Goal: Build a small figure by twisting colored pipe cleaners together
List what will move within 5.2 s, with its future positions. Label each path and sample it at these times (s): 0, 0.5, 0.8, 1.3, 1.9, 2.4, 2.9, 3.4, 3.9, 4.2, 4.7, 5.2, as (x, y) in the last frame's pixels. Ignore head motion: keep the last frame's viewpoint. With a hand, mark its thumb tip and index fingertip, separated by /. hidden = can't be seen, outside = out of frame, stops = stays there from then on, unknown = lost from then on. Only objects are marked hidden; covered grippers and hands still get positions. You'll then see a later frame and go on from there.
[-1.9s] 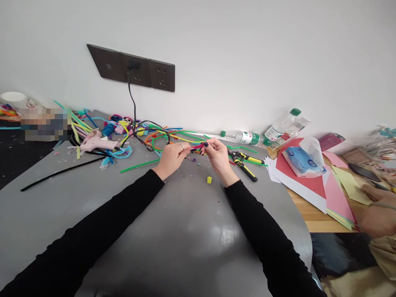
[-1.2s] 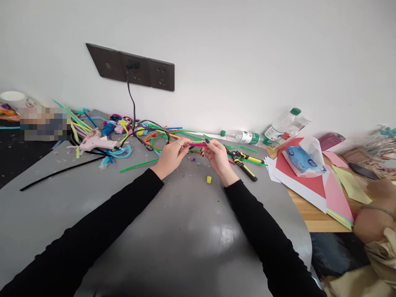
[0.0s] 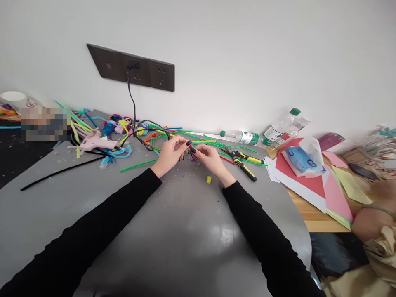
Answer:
short magenta pipe cleaner: (192, 148) (193, 151) (193, 154) (194, 151) (197, 153) stops
short magenta pipe cleaner: (193, 150) (194, 153) (194, 154) (195, 152) (198, 154) stops
left hand: (191, 142)/(187, 146) (195, 144)/(189, 147) (195, 145)/(188, 150) (193, 144)/(192, 144) (194, 147)/(195, 146) (194, 148)/(195, 146) stops
right hand: (192, 150)/(193, 153) (194, 147)/(196, 152) (194, 151)/(192, 147) (196, 150)/(195, 145) (195, 148)/(199, 146) (195, 147)/(200, 147) (194, 148)/(197, 148) (194, 149)/(196, 148) (193, 150)/(196, 150) (192, 150)/(196, 153) (192, 149)/(197, 154) (194, 150)/(195, 149)

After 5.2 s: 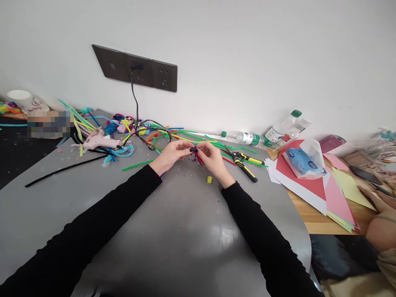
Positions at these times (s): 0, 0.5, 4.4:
short magenta pipe cleaner: (197, 156) (194, 156) (190, 144)
short magenta pipe cleaner: (199, 157) (195, 157) (192, 145)
left hand: (196, 150)/(193, 148) (196, 150)/(193, 146) (187, 145)/(189, 141)
right hand: (195, 150)/(196, 149) (196, 153)/(193, 148) (198, 142)/(196, 135)

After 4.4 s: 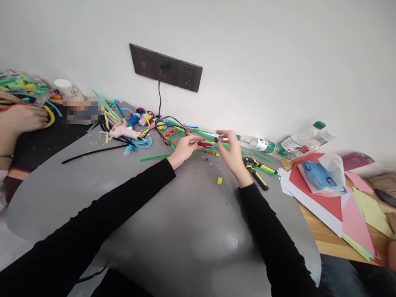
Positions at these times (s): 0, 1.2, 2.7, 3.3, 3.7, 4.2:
short magenta pipe cleaner: (205, 144) (207, 148) (206, 152) (207, 151) (211, 153) (207, 157)
short magenta pipe cleaner: (206, 145) (209, 149) (208, 153) (208, 152) (212, 154) (208, 158)
left hand: (202, 145)/(203, 141) (209, 147)/(204, 146) (209, 152)/(204, 154) (212, 156)/(206, 156) (212, 150)/(208, 148) (212, 147)/(205, 149)
right hand: (214, 143)/(212, 136) (211, 151)/(209, 150) stops

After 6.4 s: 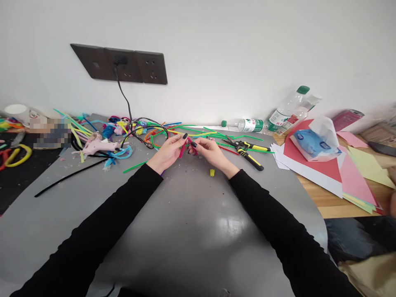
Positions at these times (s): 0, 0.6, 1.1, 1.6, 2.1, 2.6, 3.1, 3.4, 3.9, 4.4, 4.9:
short magenta pipe cleaner: (183, 148) (185, 146) (187, 146) (186, 148) (191, 147) (193, 146) (192, 142) (192, 142) (192, 142) (193, 142) (192, 139)
right hand: (192, 145)/(191, 149) (193, 139)/(190, 152) (189, 147)/(192, 156) (190, 146)/(192, 149) (191, 144)/(190, 148) (191, 146)/(194, 146) (195, 139)/(198, 143) (194, 139)/(198, 144) (195, 137)/(197, 145) (197, 139)/(198, 144) (198, 137)/(202, 145)

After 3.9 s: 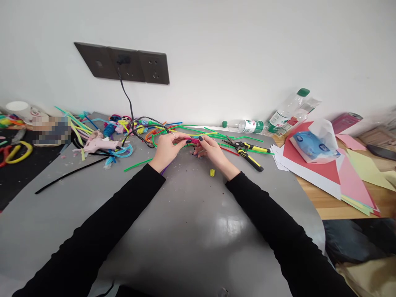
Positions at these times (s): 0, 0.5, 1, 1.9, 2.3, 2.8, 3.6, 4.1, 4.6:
short magenta pipe cleaner: (193, 142) (194, 142) (193, 139) (190, 139) (190, 140) (190, 140) (192, 144) (192, 139) (185, 132)
left hand: (190, 140)/(191, 139) (192, 140)/(192, 139) (190, 135)/(189, 139) (186, 133)/(182, 145) (186, 133)/(182, 146) (187, 132)/(182, 147) (192, 144)/(194, 145) (189, 140)/(191, 142) (184, 134)/(183, 135)

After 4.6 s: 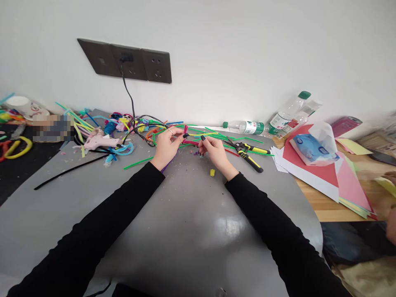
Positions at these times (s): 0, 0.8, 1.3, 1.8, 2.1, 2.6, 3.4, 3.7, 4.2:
short magenta pipe cleaner: (186, 131) (190, 135) (192, 137) (197, 148) (200, 156) (181, 157) (179, 156) stops
short magenta pipe cleaner: (192, 144) (184, 158) (176, 170) stops
pink hot glue gun: (101, 139) (101, 139) (97, 139) (125, 85) (197, 96) (209, 153) (202, 153) (207, 148) (224, 123)
left hand: (185, 133)/(184, 134) (187, 140)/(190, 143) (190, 141)/(193, 142) (193, 150)/(194, 155) (196, 159)/(198, 161) (181, 160)/(179, 162) (178, 160)/(178, 161) (177, 158)/(177, 160) (175, 157)/(176, 159)
right hand: (201, 135)/(200, 147) (180, 138)/(168, 131) (109, 138)/(100, 135) (142, 102)/(134, 93) (203, 110)/(200, 105) (209, 162)/(214, 162) (204, 164)/(207, 161) (208, 158)/(214, 157) (219, 138)/(229, 140)

